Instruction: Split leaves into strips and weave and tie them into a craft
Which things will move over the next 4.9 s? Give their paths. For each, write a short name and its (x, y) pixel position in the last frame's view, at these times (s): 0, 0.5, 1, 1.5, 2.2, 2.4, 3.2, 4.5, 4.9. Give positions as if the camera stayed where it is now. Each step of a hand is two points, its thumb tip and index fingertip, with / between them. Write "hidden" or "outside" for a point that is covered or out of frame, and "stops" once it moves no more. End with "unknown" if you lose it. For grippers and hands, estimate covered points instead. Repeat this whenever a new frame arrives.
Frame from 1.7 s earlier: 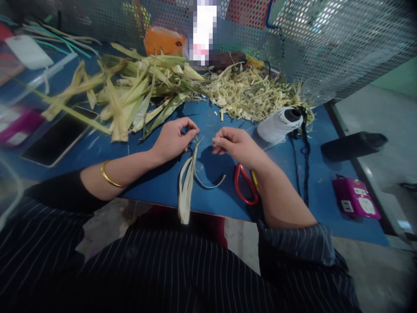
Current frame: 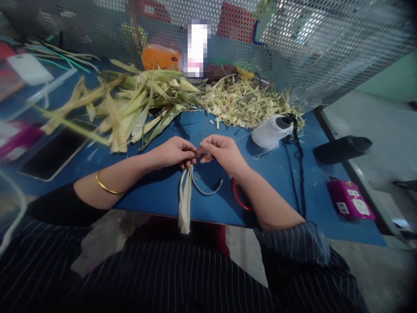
left hand: (198, 158)/(199, 160) (201, 151)/(199, 155) (200, 154)/(198, 152) (198, 156)/(193, 153) (195, 152)/(196, 146) (193, 150)/(195, 145) (193, 143)/(198, 137) (194, 143)/(197, 138) (190, 144)/(194, 145)
right hand: (198, 143)/(201, 147) (199, 157)/(202, 156) (200, 158)/(203, 162) (202, 151)/(197, 144) (201, 145)/(198, 139) (195, 147)/(191, 143) (194, 144)/(194, 141) (198, 146)/(200, 148) (207, 154)/(208, 154)

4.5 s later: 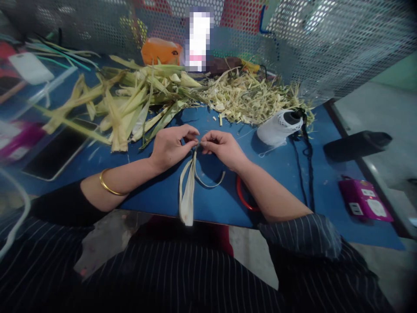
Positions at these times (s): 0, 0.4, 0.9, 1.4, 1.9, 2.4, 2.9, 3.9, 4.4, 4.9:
left hand: (196, 142)/(199, 136) (192, 142)/(196, 143) (185, 144)/(189, 146) unknown
right hand: (200, 144)/(202, 146) (209, 153)/(210, 153) (215, 156)/(218, 157) (207, 149)/(212, 151) (206, 150)/(211, 151) (207, 152)/(211, 153) (208, 148)/(212, 150) (208, 151)/(210, 152) (209, 142)/(207, 136) (207, 144)/(210, 146)

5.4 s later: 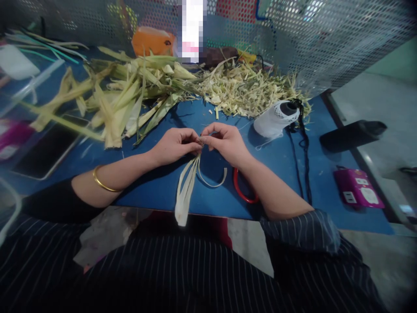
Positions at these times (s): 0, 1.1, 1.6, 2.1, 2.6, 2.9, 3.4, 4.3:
tied bundle of pale leaf strips: (188, 180) (186, 180) (184, 179) (184, 179) (185, 181) (184, 180) (170, 174) (171, 174)
left hand: (203, 147)/(200, 147) (203, 139)/(198, 141) (202, 139)/(197, 140) (200, 142)/(196, 139) (199, 147)/(198, 144) (193, 144)/(198, 144) (191, 138)/(198, 139) (196, 136)/(197, 138)
right hand: (199, 137)/(204, 139) (200, 143)/(197, 142) (204, 139)/(204, 142) (201, 146)/(200, 149) (205, 143)/(198, 143) (202, 145)/(197, 145) (199, 145)/(195, 147) (202, 138)/(199, 140)

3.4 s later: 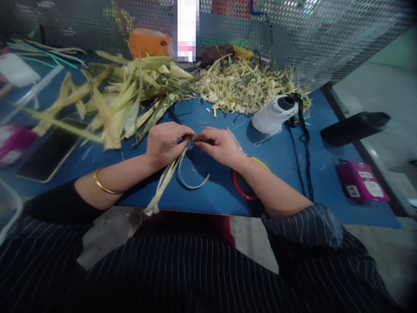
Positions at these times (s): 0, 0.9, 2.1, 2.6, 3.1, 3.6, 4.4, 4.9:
left hand: (188, 137)/(195, 138) (193, 135)/(194, 136) (193, 131)/(188, 135) (194, 134)/(188, 136) (194, 131)/(188, 135) (198, 138)/(192, 142) (198, 136)/(191, 140) (196, 134)/(190, 137)
right hand: (197, 144)/(193, 145) (199, 136)/(197, 139) (208, 131)/(209, 133) (212, 124)/(211, 127) (198, 132)/(199, 133) (201, 130)/(204, 135) (205, 126)/(207, 130) (192, 144)/(195, 144)

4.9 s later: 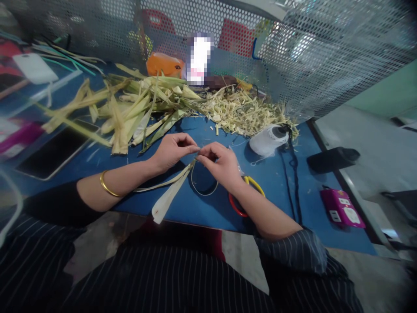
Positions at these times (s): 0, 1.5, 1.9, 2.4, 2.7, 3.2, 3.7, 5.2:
tied bundle of pale leaf strips: (176, 184) (176, 167) (173, 173) (176, 169) (176, 168) (172, 159) (174, 162) (172, 168)
scissors with red and yellow handles: (241, 189) (241, 189) (241, 189) (241, 189) (241, 189) (238, 180) (243, 184) (209, 186)
left hand: (202, 150)/(196, 151) (206, 145)/(201, 148) (207, 146)/(199, 150) (197, 135)/(196, 139) (194, 132)/(194, 135) (189, 130)/(188, 124) (191, 130)/(191, 126) (196, 142)/(203, 133)
right hand: (197, 158)/(200, 158) (223, 136)/(220, 134) (222, 138)/(221, 141) (205, 155)/(202, 161) (204, 157)/(201, 161) (245, 194)/(246, 183) (236, 198)/(238, 174) (227, 181)/(200, 180)

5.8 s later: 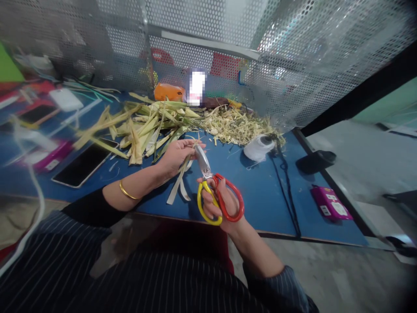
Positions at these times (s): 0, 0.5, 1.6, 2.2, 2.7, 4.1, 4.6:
tied bundle of pale leaf strips: (181, 173) (180, 173) (179, 170) (200, 160) (210, 162) (215, 149) (204, 175)
scissors with red and yellow handles: (211, 183) (213, 181) (224, 178) stops
left hand: (199, 152)/(204, 144) (198, 148)/(201, 143) (197, 149)/(201, 141) (212, 131)/(209, 131) (209, 133)/(208, 135) (196, 132)/(198, 129) (209, 138)/(210, 147)
right hand: (222, 176)/(201, 180) (220, 178)/(204, 181) (204, 141)/(202, 147) (205, 139)/(204, 141) (204, 141)/(202, 150) (216, 136)/(212, 150) (233, 129)/(235, 138)

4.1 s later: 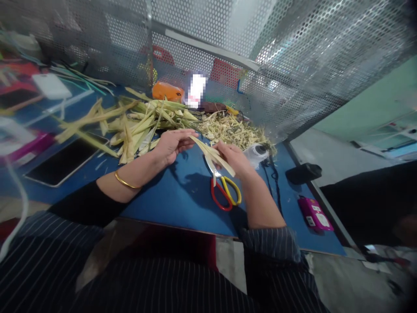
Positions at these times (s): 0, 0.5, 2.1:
tied bundle of pale leaf strips: (211, 154) (198, 180) (203, 161)
left hand: (193, 135)/(196, 132) (206, 143)/(206, 152) (200, 143)/(201, 144)
right hand: (214, 142)/(208, 155) (231, 136)/(232, 145) (202, 161)/(208, 167)

